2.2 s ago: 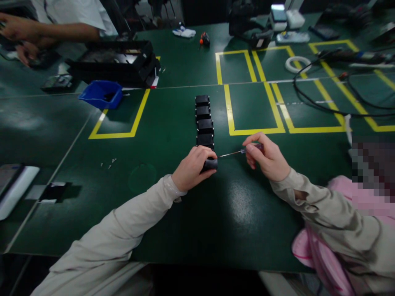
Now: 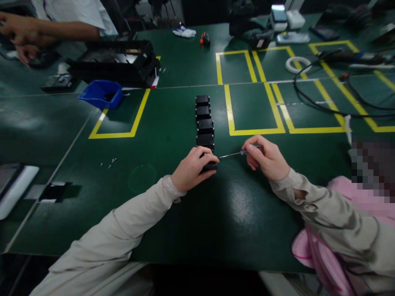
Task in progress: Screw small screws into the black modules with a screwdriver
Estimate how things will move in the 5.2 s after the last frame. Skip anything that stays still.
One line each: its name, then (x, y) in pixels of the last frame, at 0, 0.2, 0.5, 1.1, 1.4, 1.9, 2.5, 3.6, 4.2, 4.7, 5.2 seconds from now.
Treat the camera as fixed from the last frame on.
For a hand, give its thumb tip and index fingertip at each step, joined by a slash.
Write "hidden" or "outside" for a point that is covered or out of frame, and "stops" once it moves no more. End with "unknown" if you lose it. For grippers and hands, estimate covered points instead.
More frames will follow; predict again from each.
right hand: (245, 145)/(246, 149) (246, 145)/(246, 150) (245, 145)/(247, 146) (247, 145)/(247, 146) (247, 145)/(247, 146) (246, 146)/(247, 147) (247, 145)/(247, 147) (246, 146)/(247, 147) (243, 153)/(245, 155) (244, 152)/(245, 149) (245, 150)/(245, 151)

